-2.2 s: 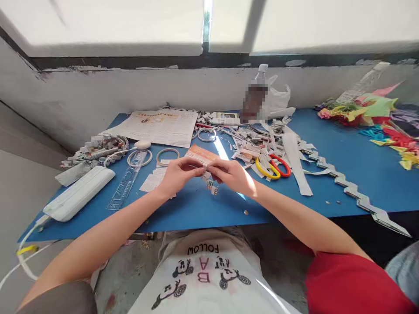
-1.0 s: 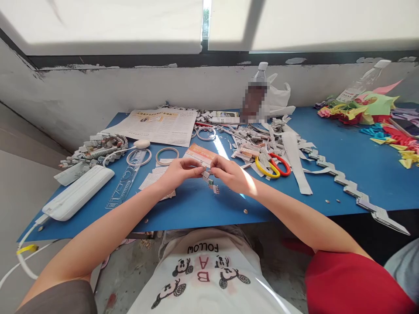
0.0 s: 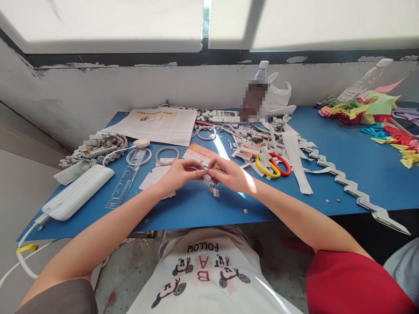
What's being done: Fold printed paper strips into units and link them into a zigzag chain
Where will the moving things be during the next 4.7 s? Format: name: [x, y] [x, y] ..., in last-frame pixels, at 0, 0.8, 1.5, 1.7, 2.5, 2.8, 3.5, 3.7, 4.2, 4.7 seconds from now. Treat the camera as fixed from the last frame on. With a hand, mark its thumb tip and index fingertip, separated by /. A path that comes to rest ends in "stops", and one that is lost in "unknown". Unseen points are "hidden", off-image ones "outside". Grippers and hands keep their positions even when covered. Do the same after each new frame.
short folded newspaper zigzag chain: [210, 181] [211, 178] [210, 181] [209, 180] [209, 176] [208, 170] [210, 173] [211, 174] [212, 178] [210, 171]
left hand: [209, 173]/[206, 173] [207, 169]/[204, 169] [207, 170]/[204, 170] [206, 170]/[206, 171] [207, 170]/[204, 167] [204, 166]/[202, 163] [207, 168]/[203, 165] [208, 169]/[204, 166] [210, 172]/[205, 168] [206, 172]/[208, 169]
right hand: [207, 172]/[210, 173] [211, 168]/[212, 171] [209, 167]/[212, 167] [209, 166]/[211, 167] [208, 168]/[208, 168] [206, 168]/[203, 167] [208, 166]/[205, 165] [209, 166]/[209, 164] [209, 168]/[210, 170] [210, 166]/[211, 165]

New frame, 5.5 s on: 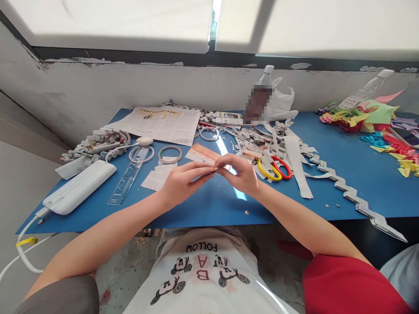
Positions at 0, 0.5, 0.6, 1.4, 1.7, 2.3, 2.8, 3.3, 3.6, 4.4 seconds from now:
left hand: [212, 176]/[217, 173] [213, 168]/[210, 169] [214, 170]/[211, 171] [211, 174]/[216, 172] [209, 173]/[216, 171] [212, 171]/[211, 163] [210, 171]/[211, 168] stops

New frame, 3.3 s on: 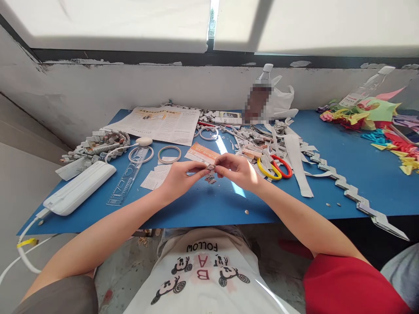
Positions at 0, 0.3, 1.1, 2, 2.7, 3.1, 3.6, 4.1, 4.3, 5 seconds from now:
short folded newspaper zigzag chain: [211, 174] [210, 175] [210, 174] [210, 178] [214, 175] [217, 179] [216, 175] [217, 181] stops
left hand: [210, 173]/[211, 171] [210, 172]/[211, 170] [206, 173]/[211, 168] [203, 169]/[203, 169] [203, 173]/[203, 175] [205, 176]/[205, 178] [206, 174]/[205, 176] [207, 176]/[208, 177] stops
right hand: [214, 169]/[214, 169] [213, 168]/[213, 169] [213, 168]/[213, 168] [212, 172]/[211, 172] [206, 181]/[212, 179] [207, 182]/[209, 180] [208, 180]/[210, 178] [208, 174]/[210, 174] [209, 175]/[211, 175] [212, 176]/[213, 177]

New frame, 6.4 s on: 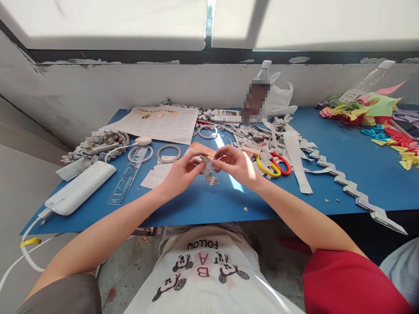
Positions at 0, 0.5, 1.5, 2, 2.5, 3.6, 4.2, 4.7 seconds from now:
left hand: [207, 166]/[208, 157] [211, 170]/[211, 162] [213, 169]/[210, 161] [212, 170]/[208, 162] [211, 169]/[208, 163] [211, 167]/[208, 167] [206, 161]/[205, 161] [209, 164]/[208, 163]
right hand: [212, 163]/[216, 159] [213, 165]/[214, 162] [213, 165]/[217, 169] [212, 167]/[213, 163] [214, 165]/[214, 163] [213, 170]/[209, 169] [210, 164]/[211, 157] [210, 164]/[211, 164]

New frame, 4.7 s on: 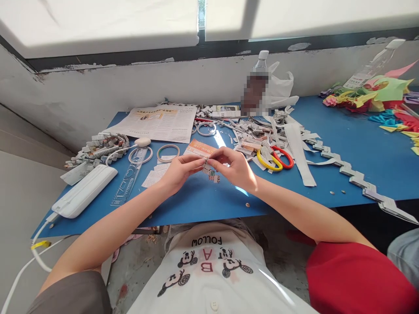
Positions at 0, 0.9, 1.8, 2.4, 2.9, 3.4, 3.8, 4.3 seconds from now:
short folded newspaper zigzag chain: [211, 172] [208, 175] [213, 178] [212, 181] stops
left hand: [206, 162]/[207, 161] [207, 162]/[207, 162] [207, 168]/[207, 168] [204, 172]/[205, 172] [203, 173]/[203, 174] [202, 172]/[204, 173] [201, 173]/[203, 173] [204, 174]/[205, 172]
right hand: [208, 162]/[209, 162] [207, 165]/[209, 162] [210, 168]/[212, 168] [210, 172]/[212, 171] stops

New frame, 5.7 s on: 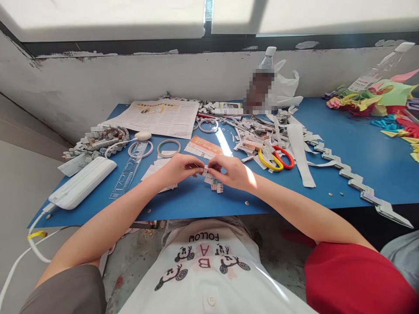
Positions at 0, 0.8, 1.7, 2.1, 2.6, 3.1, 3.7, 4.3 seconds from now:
short folded newspaper zigzag chain: [212, 180] [209, 166] [211, 161] stops
right hand: [210, 171]/[209, 171] [204, 174]/[206, 165] [210, 163]/[210, 163] [209, 167]/[212, 167] [210, 166]/[211, 166] stops

